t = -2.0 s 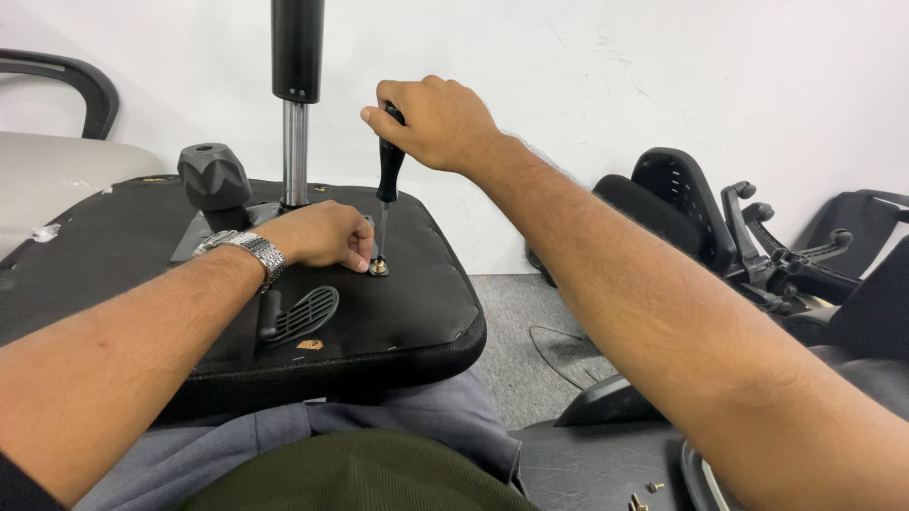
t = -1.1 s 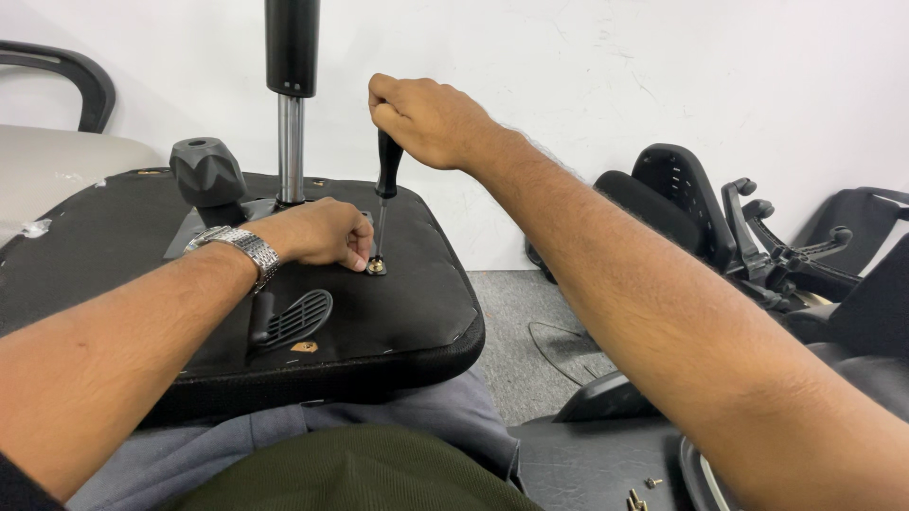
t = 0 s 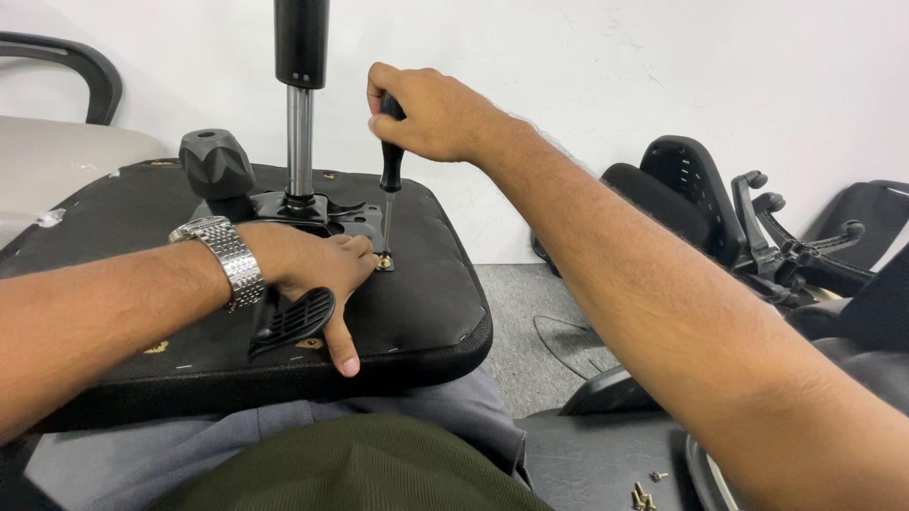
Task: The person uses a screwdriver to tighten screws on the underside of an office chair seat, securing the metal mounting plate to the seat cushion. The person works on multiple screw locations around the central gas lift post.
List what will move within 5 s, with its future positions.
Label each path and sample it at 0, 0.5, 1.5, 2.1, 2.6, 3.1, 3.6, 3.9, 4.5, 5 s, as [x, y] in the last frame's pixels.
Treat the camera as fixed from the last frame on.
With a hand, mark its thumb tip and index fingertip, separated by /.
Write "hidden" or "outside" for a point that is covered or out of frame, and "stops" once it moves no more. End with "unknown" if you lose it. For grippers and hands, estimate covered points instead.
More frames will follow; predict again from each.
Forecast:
black-handled screwdriver: [391, 172] [391, 173] [754, 401] outside outside outside outside [829, 507] [470, 207] [440, 230]
black chair seat with mounting plate and gas lift: [259, 268] [257, 269] [317, 285] [362, 278] [369, 293] [377, 289] [364, 282] [352, 265] [260, 276] [256, 269]
brass screw with washer: hidden hidden [723, 503] [729, 467] hidden hidden hidden hidden hidden hidden
left hand: [340, 381]/[359, 263] [343, 382]/[361, 267] [483, 370]/[486, 308] [530, 381]/[532, 318] [527, 379]/[535, 313] [529, 373]/[538, 305] [519, 378]/[530, 309] [494, 406]/[503, 330] [82, 270]/[103, 264] [34, 292]/[26, 283]
right hand: [385, 123]/[387, 117] [372, 137]/[400, 111] [707, 327]/[713, 324] [719, 475]/[726, 478] [688, 494]/[685, 494] outside outside [685, 446]/[686, 439] [448, 209]/[457, 205] [427, 232]/[434, 226]

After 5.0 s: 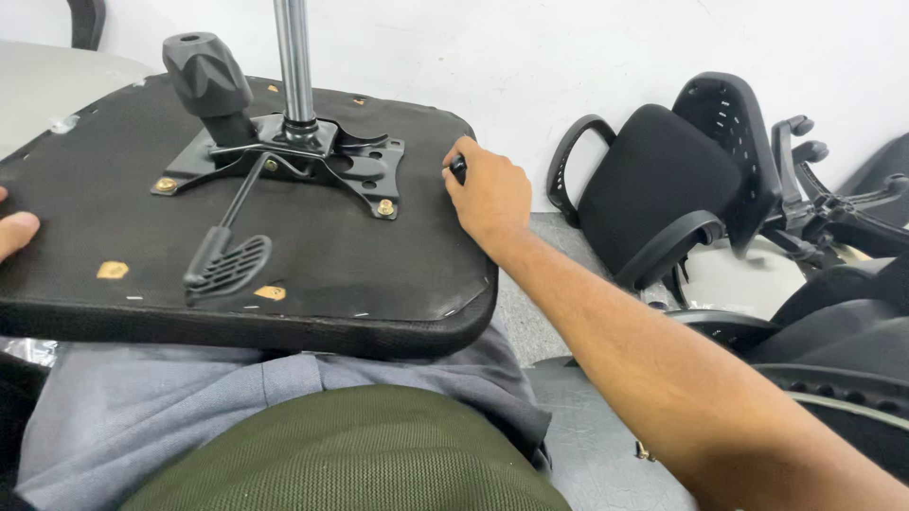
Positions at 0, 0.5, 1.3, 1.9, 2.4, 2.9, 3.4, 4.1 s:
black-handled screwdriver: [459, 169] [478, 104] [496, 146] [514, 226] [515, 201] [504, 164] [448, 246] [451, 261]
black chair seat with mounting plate and gas lift: [263, 210] [259, 212] [263, 201] [263, 210] [270, 248] [252, 234] [249, 258] [252, 253]
brass screw with washer: hidden hidden hidden hidden hidden hidden [378, 194] [369, 226]
left hand: [36, 232]/[26, 222] [47, 170]/[49, 155] [76, 155]/[92, 158] [80, 153]/[94, 169] [52, 147]/[61, 145] unknown
right hand: [445, 171]/[453, 164] [471, 115]/[481, 99] [488, 151]/[502, 147] [463, 151]/[483, 155] [501, 203]/[510, 210] [487, 169]/[502, 164] [390, 170]/[395, 181] [375, 213]/[382, 221]

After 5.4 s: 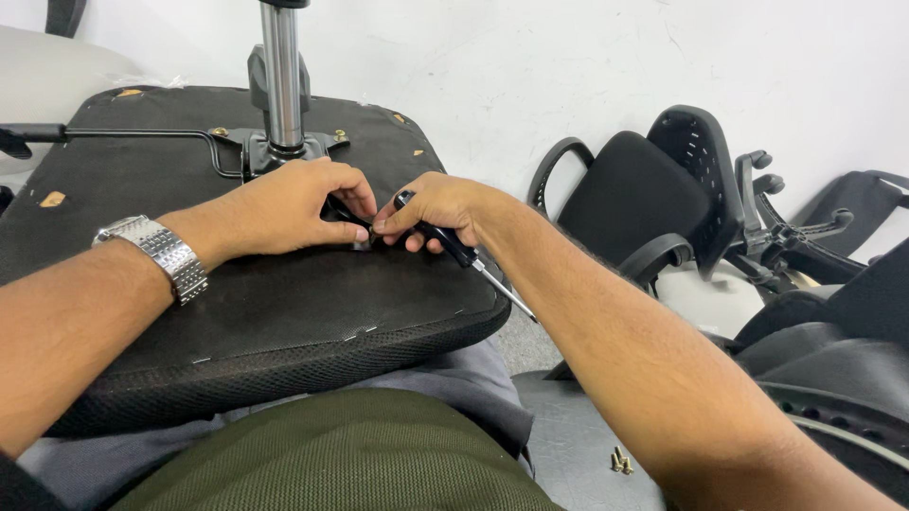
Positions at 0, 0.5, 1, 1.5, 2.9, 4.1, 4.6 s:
black-handled screwdriver: [463, 254] [469, 250] [433, 123] [405, 116] [387, 120] [395, 126] [390, 130]
left hand: [364, 239]/[365, 216] [368, 235]/[369, 229] stops
right hand: [379, 228]/[380, 231] [369, 217]/[399, 229] outside/[418, 30] outside/[401, 22] [363, 21]/[363, 21] [379, 18]/[403, 53] [379, 21]/[396, 51]

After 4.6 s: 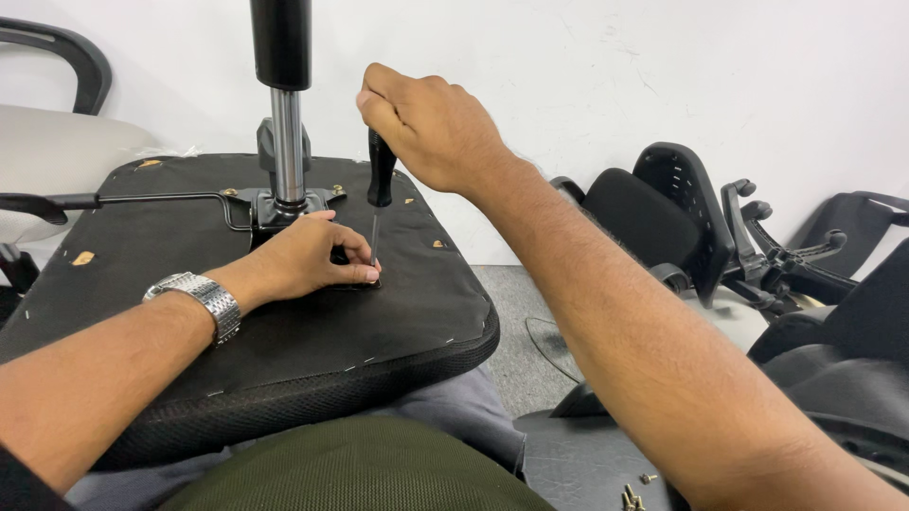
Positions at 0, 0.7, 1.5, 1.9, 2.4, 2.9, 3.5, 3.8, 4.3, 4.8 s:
right hand: [366, 98]/[382, 120] [391, 106]/[400, 120] [390, 98]/[397, 123] [373, 94]/[400, 123] [380, 94]/[395, 128] [378, 99]/[384, 119] [375, 99]/[393, 118] [377, 96]/[388, 113] [369, 92]/[386, 121] [384, 105]/[409, 124]

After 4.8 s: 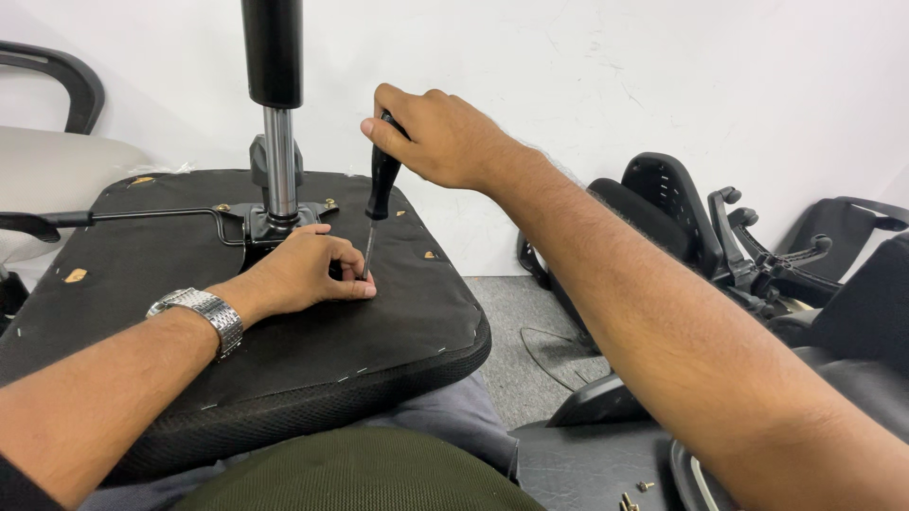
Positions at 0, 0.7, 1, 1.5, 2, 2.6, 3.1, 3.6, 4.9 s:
right hand: [374, 121]/[399, 139] [374, 124]/[381, 133] [368, 127]/[385, 132] [379, 121]/[394, 143] [371, 124]/[391, 142] [366, 123]/[379, 133] [363, 122]/[370, 136] [366, 121]/[372, 139] [365, 126]/[387, 144]

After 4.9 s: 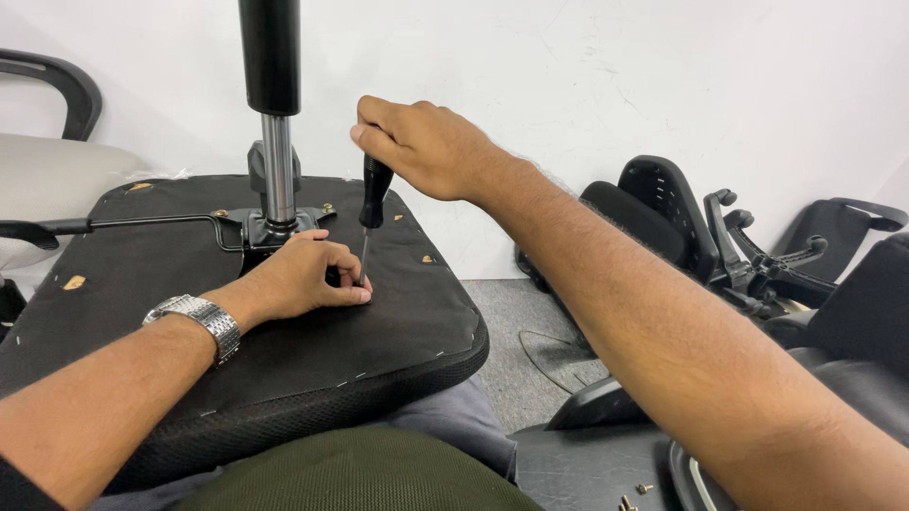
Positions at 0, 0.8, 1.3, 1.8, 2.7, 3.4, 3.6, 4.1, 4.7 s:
right hand: [362, 134]/[384, 151] [359, 135]/[382, 146] [357, 129]/[374, 139] [359, 135]/[375, 138] [363, 131]/[371, 143] [356, 133]/[392, 155] [364, 128]/[386, 151] [368, 131]/[373, 150] [365, 133]/[359, 147]

